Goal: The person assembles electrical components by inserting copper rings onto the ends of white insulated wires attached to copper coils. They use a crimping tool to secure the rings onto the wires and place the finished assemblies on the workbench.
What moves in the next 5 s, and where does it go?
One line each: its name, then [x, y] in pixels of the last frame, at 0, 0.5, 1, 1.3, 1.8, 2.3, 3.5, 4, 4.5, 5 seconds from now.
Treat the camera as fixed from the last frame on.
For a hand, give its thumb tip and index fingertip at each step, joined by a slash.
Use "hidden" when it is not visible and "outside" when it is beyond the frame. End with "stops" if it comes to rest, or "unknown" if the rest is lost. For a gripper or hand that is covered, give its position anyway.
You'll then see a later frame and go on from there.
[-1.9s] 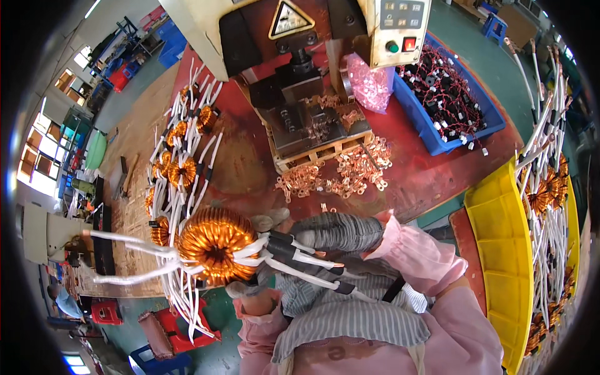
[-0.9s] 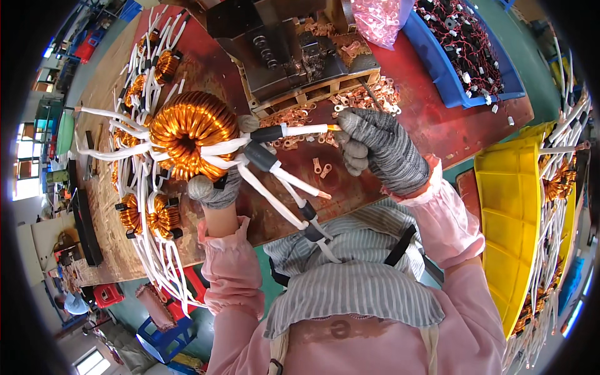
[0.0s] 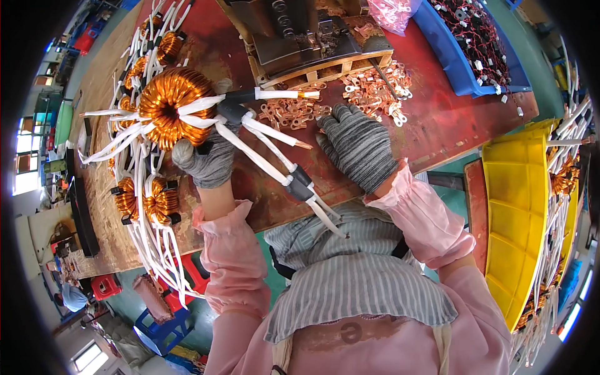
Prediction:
copper coil with white wires: [178, 108] [180, 106] [183, 108] [186, 106] [186, 80] [194, 79] [183, 86] [180, 88] [179, 102] [163, 113]
copper ring terminal: hidden [319, 99] [317, 100] [317, 94] [315, 46] [317, 38] hidden hidden [292, 163] [287, 135]
left hand: [175, 153]/[195, 100] [172, 152]/[191, 99] [179, 151]/[199, 99] [183, 148]/[202, 94] [193, 112]/[197, 75] [196, 111]/[198, 75] [190, 109]/[190, 71] [173, 128]/[178, 82] [160, 168]/[190, 86] [162, 157]/[165, 96]
right hand: [323, 137]/[325, 122] [341, 103]/[330, 96] [339, 100]/[321, 93] [340, 95]/[327, 85] [330, 44]/[326, 39] [332, 33]/[324, 33] [356, 12]/[353, 14] [304, 103]/[310, 79] [331, 97]/[315, 85] [328, 112]/[319, 97]

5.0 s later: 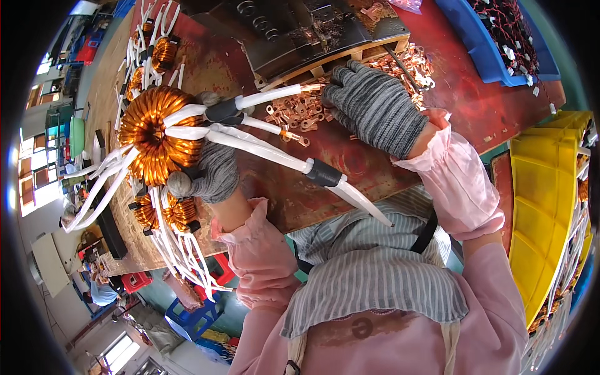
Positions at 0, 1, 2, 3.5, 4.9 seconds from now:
copper coil with white wires: [161, 135] [176, 119] [176, 119] [182, 110] [172, 174]
copper ring terminal: [295, 138] [304, 129] hidden hidden [237, 107]
copper ring terminal: hidden [327, 76] [307, 44] [282, 35] [208, 82]
left hand: [167, 184]/[162, 114] [172, 164]/[180, 100] [192, 143]/[192, 91] [192, 125]/[195, 81] [193, 205]/[200, 200]
right hand: [340, 107]/[329, 90] [347, 82]/[334, 68] [328, 34]/[321, 28] outside [300, 160]/[301, 142]

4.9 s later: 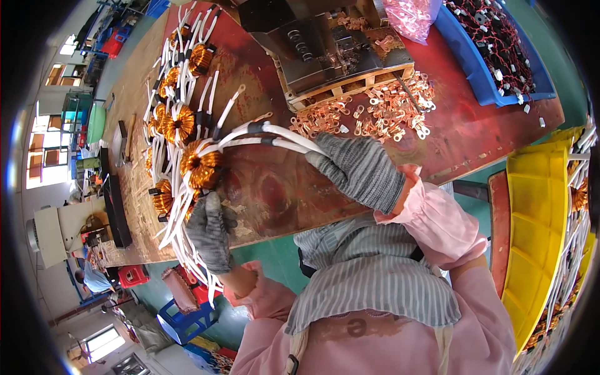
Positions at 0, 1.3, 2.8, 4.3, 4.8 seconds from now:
copper ring terminal: hidden hidden [374, 127] [359, 115] [352, 108]
left hand: [213, 197]/[219, 195] [342, 131]/[348, 116] [355, 133]/[357, 121] [227, 176]/[213, 132] [224, 182]/[200, 140]
right hand: [315, 164]/[317, 150] [369, 106]/[366, 96] [382, 134]/[375, 124] [372, 111]/[365, 106] [362, 103]/[356, 98]

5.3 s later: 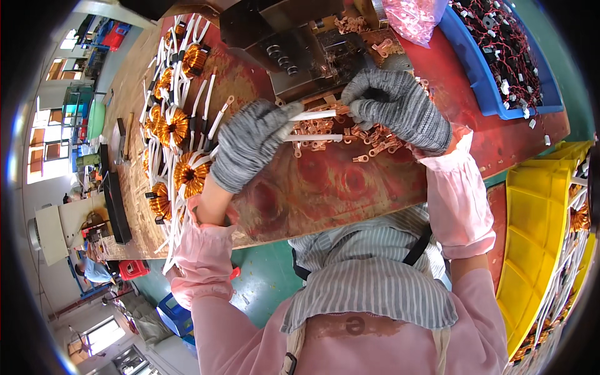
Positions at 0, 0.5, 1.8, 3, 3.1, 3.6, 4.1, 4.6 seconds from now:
copper coil with white wires: [192, 174] [187, 162] [208, 165] [210, 167] [210, 167] [135, 218] [161, 196] [181, 187]
copper ring terminal: hidden hidden hidden [265, 106] [266, 106] [261, 126] [255, 152] [249, 186]
copper ring terminal: [228, 102] [228, 102] [228, 102] [249, 90] [249, 89] [237, 138] [228, 194] [272, 173]
copper ring terminal: [343, 110] [323, 79] [350, 121] [364, 114] [365, 117] [354, 142] [326, 136] [324, 144]
left hand: [290, 130]/[296, 105] [257, 99]/[275, 82] [301, 126]/[309, 108] [207, 166]/[213, 133] [208, 166]/[210, 133] [131, 221]/[122, 182] [162, 186]/[164, 163] [230, 199]/[224, 169]
right hand: [355, 107]/[349, 103] [338, 79]/[335, 67] [359, 130]/[348, 112] [375, 112]/[363, 108] [377, 115]/[365, 110] [368, 141]/[354, 131] [338, 138]/[327, 128] [338, 146]/[329, 138]

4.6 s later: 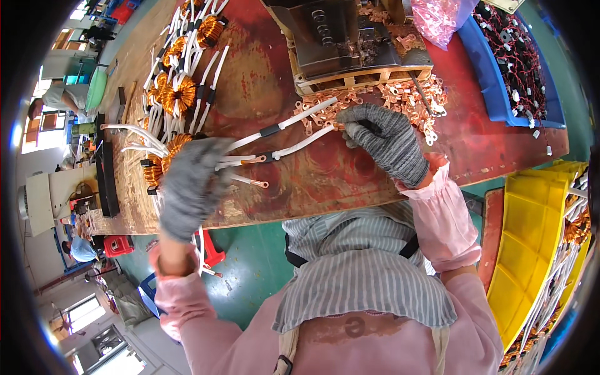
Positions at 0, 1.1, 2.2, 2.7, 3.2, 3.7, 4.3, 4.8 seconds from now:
copper coil with white wires: [181, 155] [196, 148] [208, 134] [206, 135] [203, 137] [199, 134] [199, 146] [205, 142]
copper ring terminal: [337, 125] [354, 80] [346, 44] [341, 42] [336, 44] [316, 92] [370, 146] [382, 103]
left hand: [232, 172]/[231, 139] [293, 107]/[301, 87] [284, 77]/[290, 56] [280, 77]/[285, 55] [281, 77]/[286, 55] [269, 114]/[278, 104] [300, 116]/[293, 100] [303, 108]/[313, 90]
right hand: [351, 128]/[343, 119] [374, 83]/[361, 70] [361, 39]/[353, 33] [356, 39]/[351, 32] [376, 29]/[372, 25] [418, 60]/[414, 57] [374, 120]/[375, 108] [397, 111]/[404, 95]

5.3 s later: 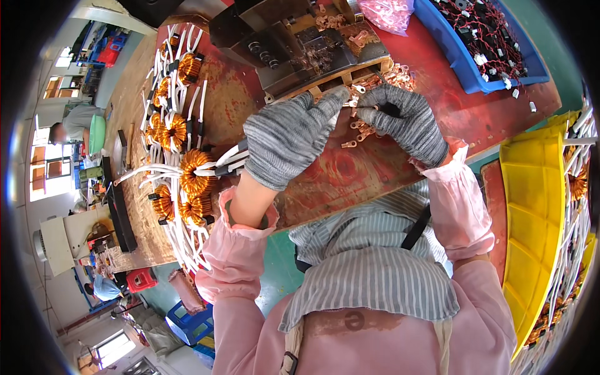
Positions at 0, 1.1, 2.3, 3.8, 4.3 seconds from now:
copper ring terminal: hidden [335, 98] [337, 105] [330, 86] [340, 96]
left hand: [316, 116]/[329, 97] [314, 115]/[314, 102] [294, 133]/[297, 115] [282, 120]/[285, 100] [263, 141]/[255, 113]
right hand: [365, 116]/[362, 105] [363, 107]/[353, 96] [351, 106]/[341, 95] [346, 82]/[337, 75] [349, 95]/[340, 89]

